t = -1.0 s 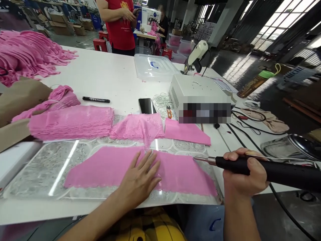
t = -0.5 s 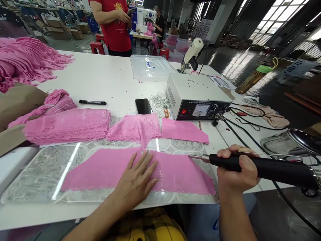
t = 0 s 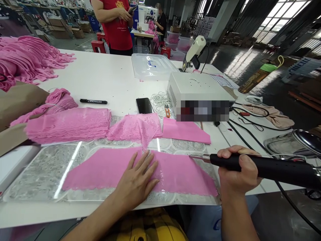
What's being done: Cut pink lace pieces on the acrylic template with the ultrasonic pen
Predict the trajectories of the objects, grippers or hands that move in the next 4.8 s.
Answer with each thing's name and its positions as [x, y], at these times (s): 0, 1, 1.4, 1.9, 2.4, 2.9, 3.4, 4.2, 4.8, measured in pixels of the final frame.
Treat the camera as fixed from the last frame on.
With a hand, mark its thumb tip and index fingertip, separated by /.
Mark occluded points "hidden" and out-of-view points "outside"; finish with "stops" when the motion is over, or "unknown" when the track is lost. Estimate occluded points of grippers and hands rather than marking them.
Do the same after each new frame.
black ultrasonic cutting pen: [263, 168] [243, 164] [231, 162] [216, 158] [300, 191] [290, 190] [285, 185] [310, 202] outside
right hand: [240, 159]/[241, 156] [222, 157]/[223, 155] [212, 155]/[213, 152] [198, 151]/[200, 148] [268, 175]/[269, 171] [260, 174]/[262, 169] [257, 170]/[258, 168] [273, 183]/[273, 180] [298, 200]/[298, 195]

